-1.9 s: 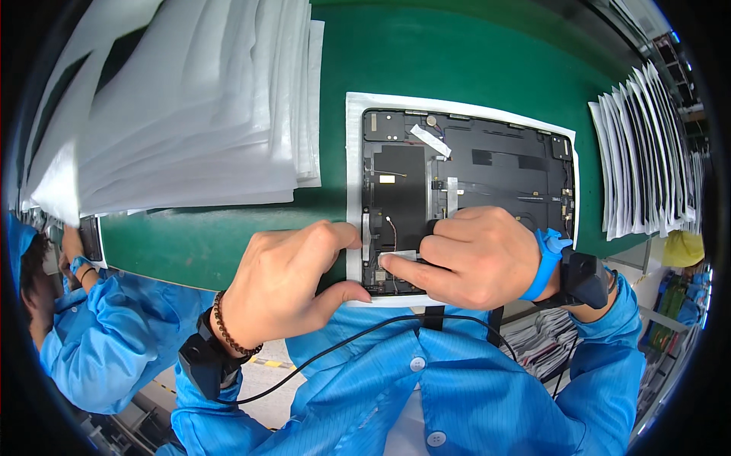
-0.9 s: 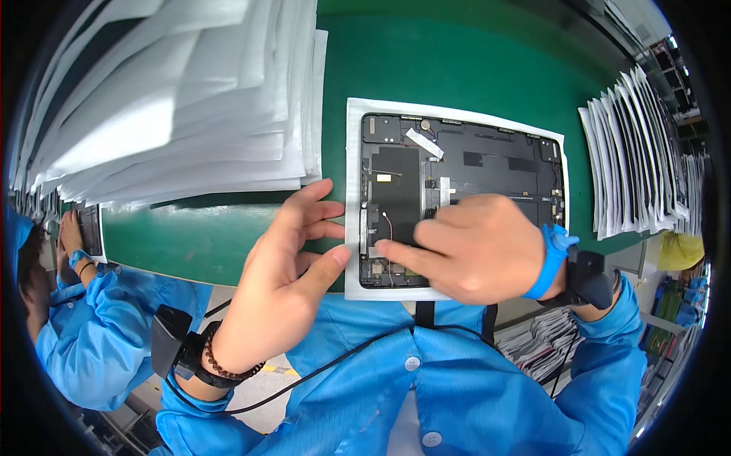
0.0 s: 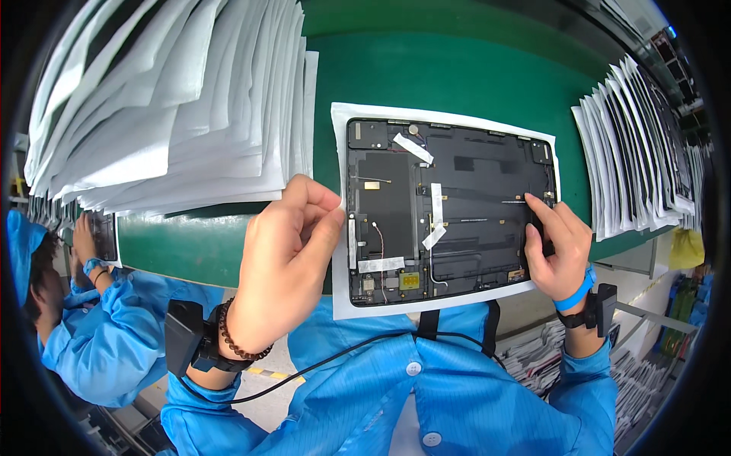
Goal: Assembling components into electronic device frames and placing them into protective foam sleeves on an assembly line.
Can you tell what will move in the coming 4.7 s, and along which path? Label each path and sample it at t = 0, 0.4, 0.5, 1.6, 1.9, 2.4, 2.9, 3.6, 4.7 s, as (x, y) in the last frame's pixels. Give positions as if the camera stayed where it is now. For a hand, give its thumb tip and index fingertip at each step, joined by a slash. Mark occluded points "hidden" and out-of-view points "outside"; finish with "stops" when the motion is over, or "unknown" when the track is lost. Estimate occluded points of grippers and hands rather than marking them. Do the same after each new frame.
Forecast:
black device frame on white foam sheet: (452, 212) (453, 212) (457, 218) (456, 214) (457, 212) (459, 213) (503, 229) (598, 405) (204, 453)
left hand: (334, 217)/(332, 216) (332, 211)/(329, 215) (337, 219)/(333, 222) (356, 220)/(339, 174) (350, 224)/(342, 181) (357, 224)/(346, 176) (315, 280)/(290, 168) outside/(152, 215) (70, 378)/(52, 220)
right hand: (535, 229)/(530, 197) (531, 231)/(529, 196) (532, 234)/(531, 200) (524, 232)/(528, 200) (523, 231)/(528, 200) (521, 232)/(531, 196) (611, 211)/(586, 193) (676, 328)/(673, 231) (674, 324)/(650, 147)

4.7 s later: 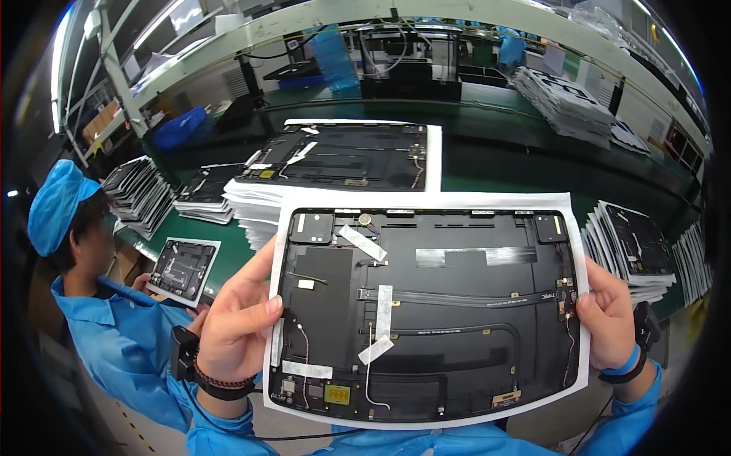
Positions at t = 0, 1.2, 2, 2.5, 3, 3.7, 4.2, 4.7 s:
black device frame on white foam sheet: (428, 313) (367, 140) (340, 141) (342, 148) (342, 153) (352, 164) hidden hidden
left hand: (282, 307)/(299, 234) (216, 111)/(251, 89) (253, 129)/(260, 133) (254, 138)/(255, 140) (254, 143)/(253, 144) (214, 132)/(211, 132) (405, 368)/(409, 357) (424, 360)/(421, 349)
right hand: (578, 298)/(563, 250) (535, 140)/(498, 123) (426, 137)/(415, 141) (419, 148)/(411, 152) (418, 153)/(415, 167) (493, 266)/(481, 260) (447, 342)/(446, 335) (436, 337)/(438, 329)

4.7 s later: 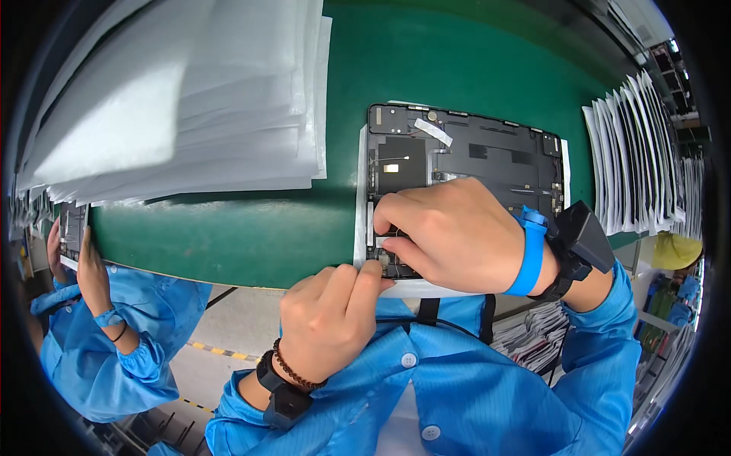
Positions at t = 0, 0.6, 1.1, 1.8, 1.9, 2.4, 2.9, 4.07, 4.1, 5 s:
left hand: (381, 279)/(372, 269) (378, 276)/(369, 270) (367, 257)/(372, 251) (368, 256)/(371, 247) (369, 256)/(372, 246) (374, 259)/(370, 250) (391, 273)/(376, 249) (368, 289)/(353, 291) (366, 290)/(358, 293) (353, 295)/(371, 272)
right hand: (396, 241)/(397, 229) (401, 250)/(404, 238) (402, 253)/(401, 238) (407, 246)/(403, 230) (406, 246)/(402, 230) (403, 247)/(397, 229) (429, 264)/(421, 244) (429, 264)/(414, 242) (428, 264)/(413, 242) (424, 274)/(408, 249)

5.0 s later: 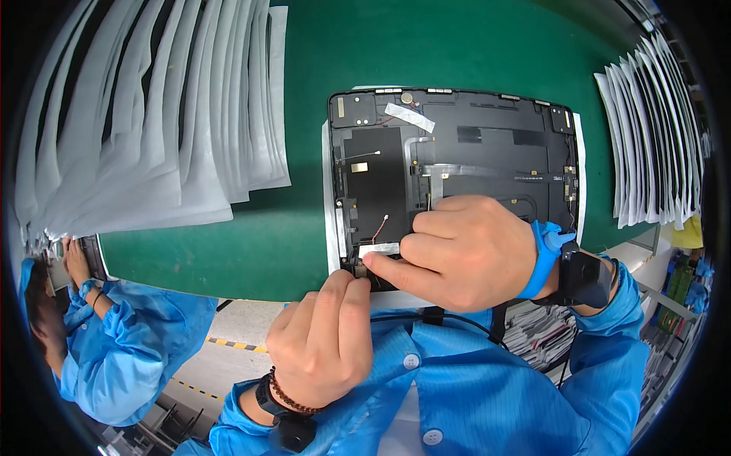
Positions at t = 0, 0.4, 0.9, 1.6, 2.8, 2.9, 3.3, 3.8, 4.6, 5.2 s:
left hand: (337, 304)/(352, 280) (348, 293)/(355, 256) (351, 290)/(357, 256) (355, 289)/(362, 260) (361, 288)/(360, 268) (358, 288)/(361, 267) (356, 290)/(360, 270) (358, 295)/(359, 274) (351, 300)/(354, 280) (345, 305)/(348, 282)
right hand: (415, 279)/(394, 253) (414, 271)/(390, 252) (388, 247)/(386, 235) (380, 244)/(380, 240) (377, 248)/(385, 243) (377, 247)/(385, 242) (382, 242)/(388, 235) (385, 250)/(393, 232) (375, 246)/(378, 241) (366, 254)/(372, 245)

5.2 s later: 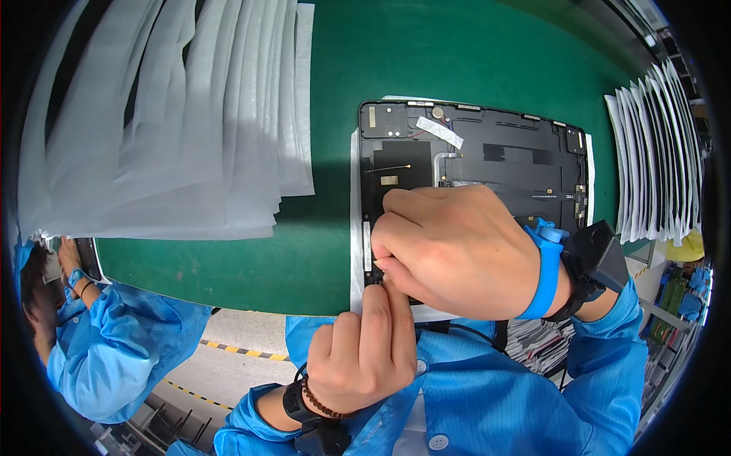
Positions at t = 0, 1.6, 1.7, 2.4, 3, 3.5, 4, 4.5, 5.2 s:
black device frame on white foam sheet: (475, 186) (475, 186) (475, 186) (475, 186) (475, 186) (475, 186) (475, 186) (475, 186) (471, 220)
left hand: (370, 308)/(377, 284) (347, 298)/(365, 288) (346, 297)/(363, 287) (364, 299)/(372, 272) (365, 297)/(376, 267) (370, 297)/(379, 250) (371, 295)/(365, 244) (365, 296)/(347, 246) (370, 261)/(359, 197)

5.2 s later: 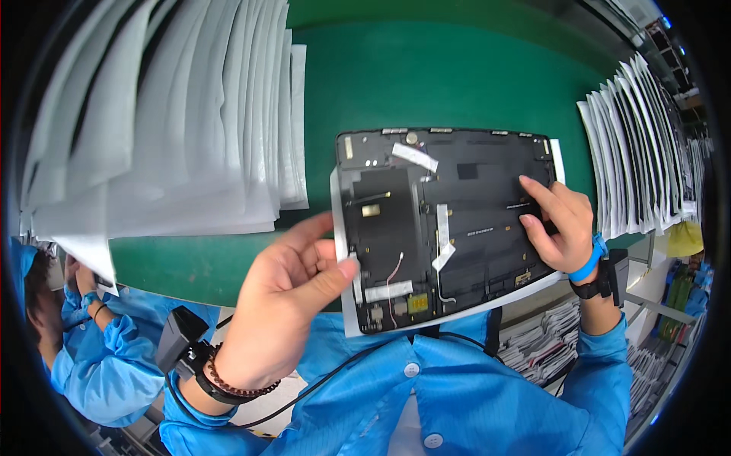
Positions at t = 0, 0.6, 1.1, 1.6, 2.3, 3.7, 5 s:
black device frame on white foam sheet: (448, 228) (449, 223) (471, 259) (462, 265) (462, 270) (463, 265) (448, 272)
left hand: (354, 261)/(346, 212) (356, 296)/(339, 223) (327, 263)/(332, 195) (331, 283)/(314, 197) (331, 320)/(295, 212) (318, 324)/(343, 276) (292, 330)/(273, 241)
right hand: (526, 217)/(523, 176) (574, 200)/(558, 202) (597, 215)/(579, 233) (592, 210)/(565, 206) (595, 219)/(556, 204) (576, 210)/(560, 218) (590, 230)/(565, 230)

